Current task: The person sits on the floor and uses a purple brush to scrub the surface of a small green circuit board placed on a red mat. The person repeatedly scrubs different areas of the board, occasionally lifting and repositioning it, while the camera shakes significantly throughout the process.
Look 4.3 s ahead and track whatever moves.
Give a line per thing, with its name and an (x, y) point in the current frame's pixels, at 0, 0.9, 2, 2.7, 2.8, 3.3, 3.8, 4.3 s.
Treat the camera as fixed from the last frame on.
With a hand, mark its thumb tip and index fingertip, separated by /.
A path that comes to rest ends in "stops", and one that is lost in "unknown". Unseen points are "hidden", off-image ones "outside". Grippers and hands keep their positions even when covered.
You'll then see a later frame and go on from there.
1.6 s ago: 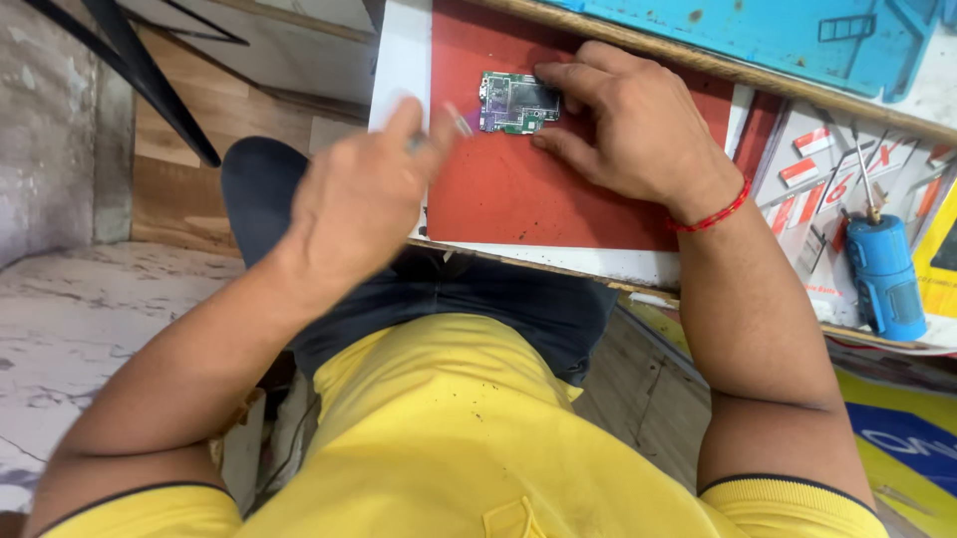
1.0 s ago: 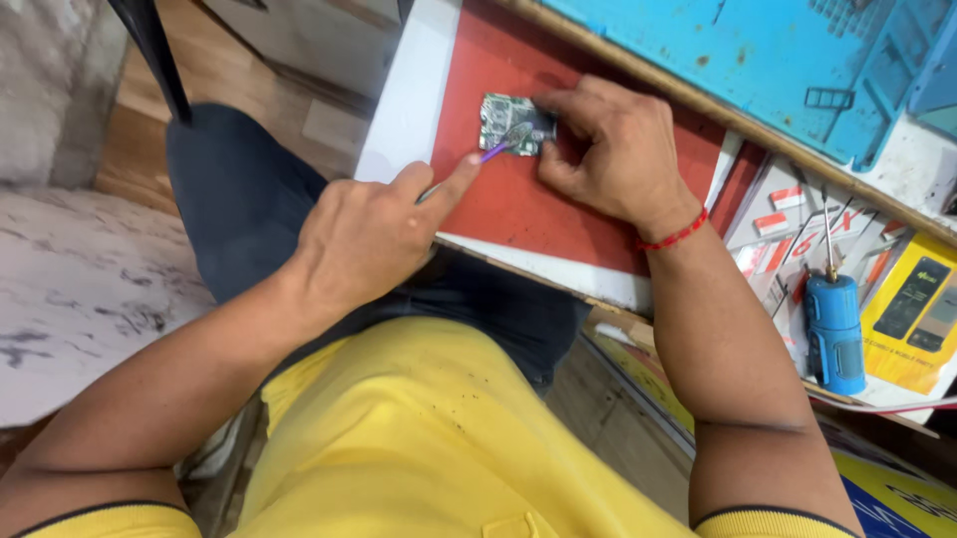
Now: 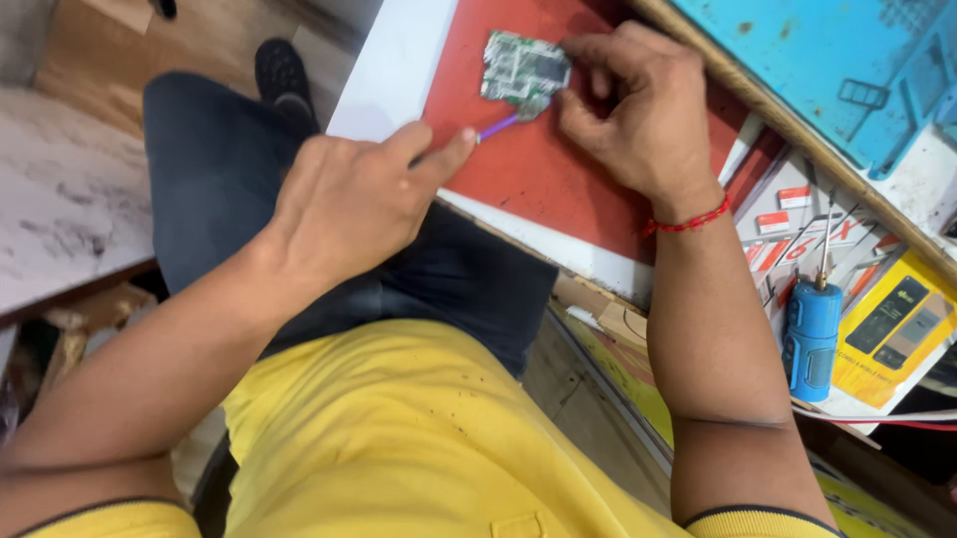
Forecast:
purple toothbrush: (492, 130) (490, 122) (488, 108) (500, 123) (464, 79) (470, 62) (487, 87) (474, 113)
right hand: (575, 94)/(572, 57) (565, 91)/(566, 46) (563, 90)/(562, 44) (560, 101)/(563, 56) (559, 106)/(560, 62) (563, 104)/(566, 55) (557, 103)/(569, 65) (564, 99)/(563, 58)

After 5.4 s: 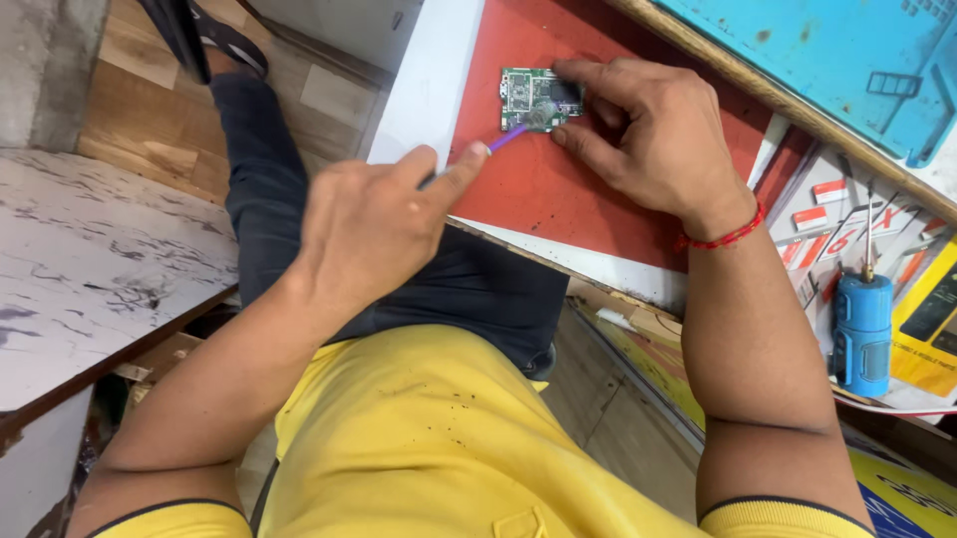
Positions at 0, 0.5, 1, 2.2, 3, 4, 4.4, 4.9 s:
purple toothbrush: (502, 140) (486, 106) (497, 99) (509, 128) (524, 125) (496, 96) (528, 134) (528, 145)
small green circuit board: (540, 99) (546, 91) (556, 98) (554, 89) (561, 91) (558, 93) stops
left hand: (432, 167)/(473, 126) (434, 170)/(472, 127) (441, 165)/(480, 127) (437, 166)/(485, 120) (458, 170)/(499, 127) (444, 176)/(489, 130) (454, 172)/(493, 128) (456, 179)/(498, 133)
right hand: (570, 131)/(572, 72) (573, 131)/(572, 70) (551, 119)/(548, 50) (587, 121)/(590, 59) (606, 110)/(600, 64) (602, 111)/(597, 64) (601, 112)/(598, 61) (602, 110)/(603, 71)

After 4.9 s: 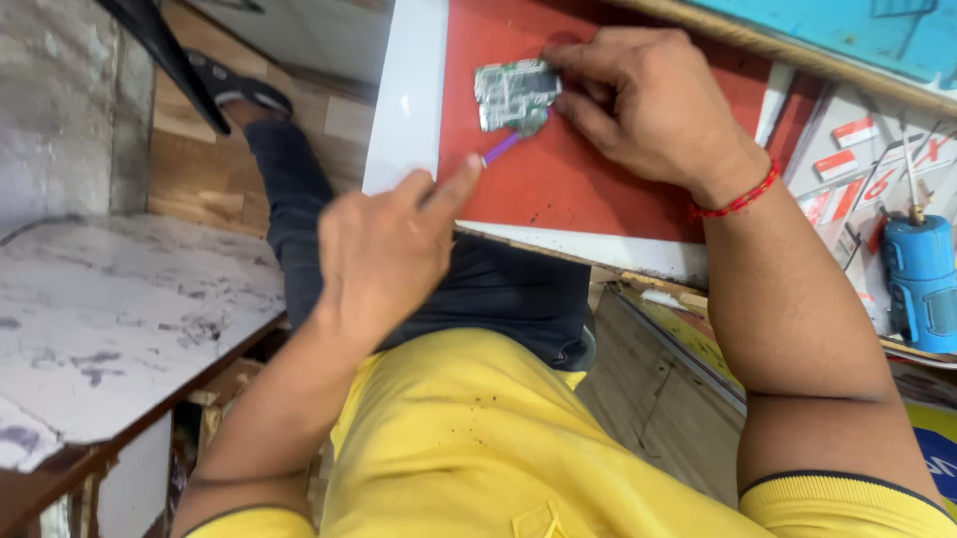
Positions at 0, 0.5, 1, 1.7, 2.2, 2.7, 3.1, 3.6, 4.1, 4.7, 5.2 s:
purple toothbrush: (498, 149) (467, 107) (488, 85) (463, 98) (475, 136) (499, 150) (453, 106) (455, 108) (457, 115) (488, 147) (470, 133)
left hand: (437, 193)/(465, 144) (432, 177)/(457, 130) (453, 171)/(481, 120) (435, 175)/(459, 132) (422, 182)/(455, 139) (430, 191)/(465, 146) (428, 186)/(453, 139) (431, 186)/(453, 140) (429, 187)/(450, 138) (427, 190)/(455, 143) (426, 187)/(448, 135)

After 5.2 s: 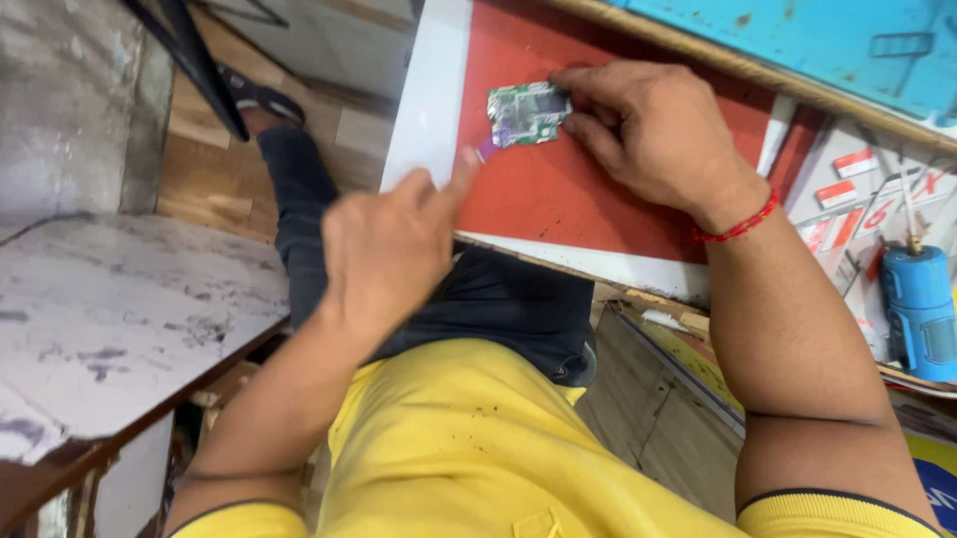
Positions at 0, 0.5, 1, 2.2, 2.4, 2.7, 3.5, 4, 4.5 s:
purple toothbrush: (487, 148) (479, 132) (479, 133) (510, 124) (508, 119) (519, 123) (504, 167) (496, 157) (505, 160)
left hand: (442, 199)/(466, 150) (434, 196)/(462, 147) (440, 202)/(472, 157) (460, 196)/(494, 149) (465, 190)/(501, 141) (470, 183)/(504, 137) (441, 205)/(473, 161) (439, 204)/(468, 157) (450, 203)/(477, 159)
right hand: (572, 125)/(560, 80) (575, 123)/(563, 79) (577, 128)/(562, 88) (579, 126)/(573, 76) (575, 129)/(575, 75) (575, 129)/(582, 72) (577, 128)/(573, 85) stops

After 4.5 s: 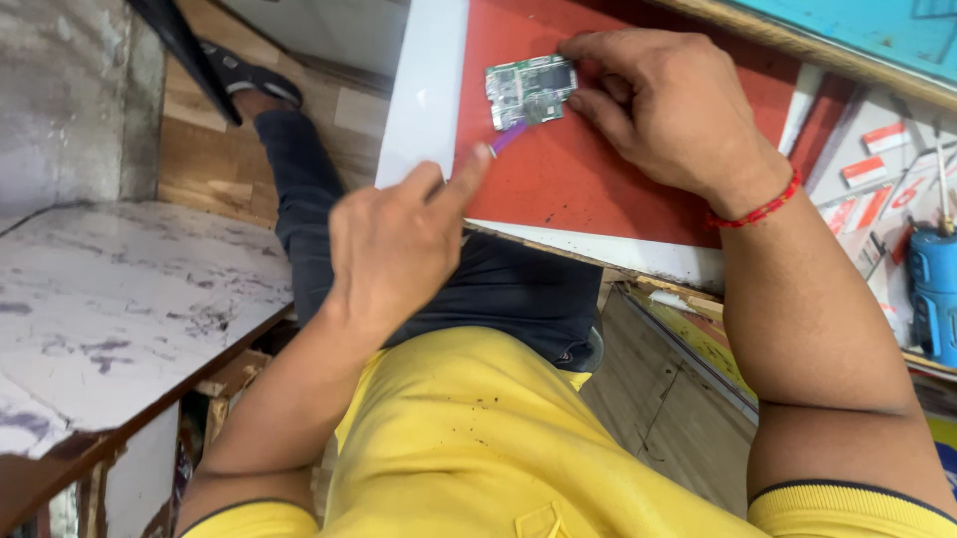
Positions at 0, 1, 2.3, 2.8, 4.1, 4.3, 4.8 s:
purple toothbrush: (504, 140) (476, 106) (529, 120) (509, 145) (484, 111) (506, 141) (510, 142)
left hand: (447, 188)/(475, 140) (438, 185)/(465, 129) (467, 169)/(501, 120) (443, 187)/(475, 140) (447, 182)/(475, 133) (453, 187)/(478, 138) (454, 190)/(481, 144)

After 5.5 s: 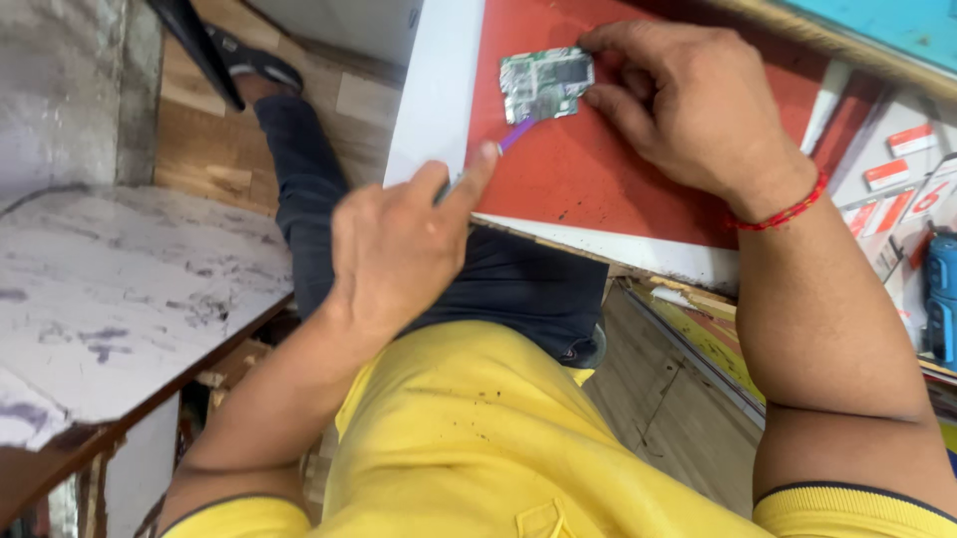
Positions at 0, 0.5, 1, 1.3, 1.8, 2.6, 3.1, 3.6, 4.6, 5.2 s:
purple toothbrush: (513, 136) (479, 100) (690, 76) (558, 133) (535, 92) (596, 105) (587, 119) (577, 119) (555, 118) (538, 99)
small green circuit board: (546, 84) (533, 89) (547, 95) (552, 98) (561, 89) (549, 108) (547, 120) (549, 111) (558, 102) hidden
left hand: (445, 188)/(480, 133) (477, 190)/(493, 171) (545, 151)/(518, 69) (545, 139)/(507, 75) (548, 125)/(493, 39) (535, 149)/(490, 102) (537, 148)/(495, 99) (534, 143)/(493, 85) (536, 141)/(495, 87) unknown
right hand: (595, 97)/(592, 44) (552, 129)/(552, 86) (705, 132)/(705, 81) (611, 199)/(573, 127) (600, 173)/(551, 111) (632, 194)/(597, 129) (630, 177)/(598, 118) (630, 170)/(588, 104) (619, 169)/(578, 113) (607, 178)/(566, 127)

